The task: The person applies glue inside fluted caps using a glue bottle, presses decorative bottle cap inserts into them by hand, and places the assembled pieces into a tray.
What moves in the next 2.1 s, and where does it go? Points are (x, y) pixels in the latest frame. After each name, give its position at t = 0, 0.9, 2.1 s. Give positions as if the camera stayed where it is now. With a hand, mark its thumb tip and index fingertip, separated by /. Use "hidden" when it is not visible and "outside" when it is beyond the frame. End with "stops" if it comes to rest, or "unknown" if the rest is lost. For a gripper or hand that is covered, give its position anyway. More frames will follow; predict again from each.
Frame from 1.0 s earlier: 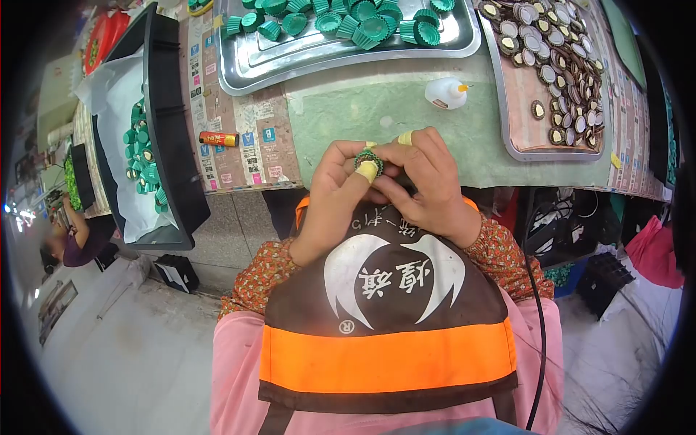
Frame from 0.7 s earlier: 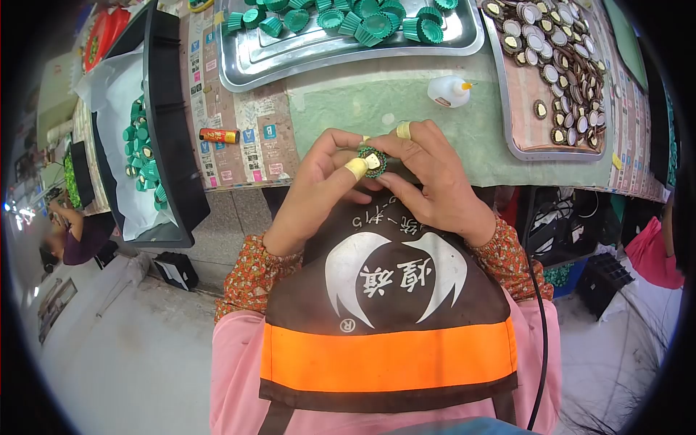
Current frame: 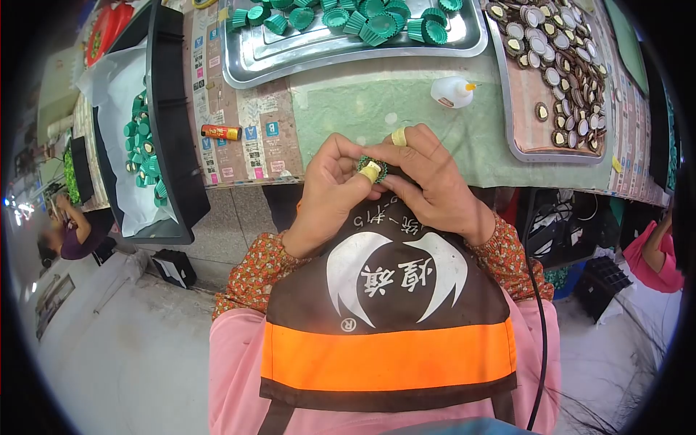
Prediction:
left hand: (372, 170)/(364, 155) (372, 171)/(367, 152) (120, 188)/(120, 166)
right hand: (391, 179)/(370, 149) (392, 180)/(378, 149) (407, 185)/(399, 168)

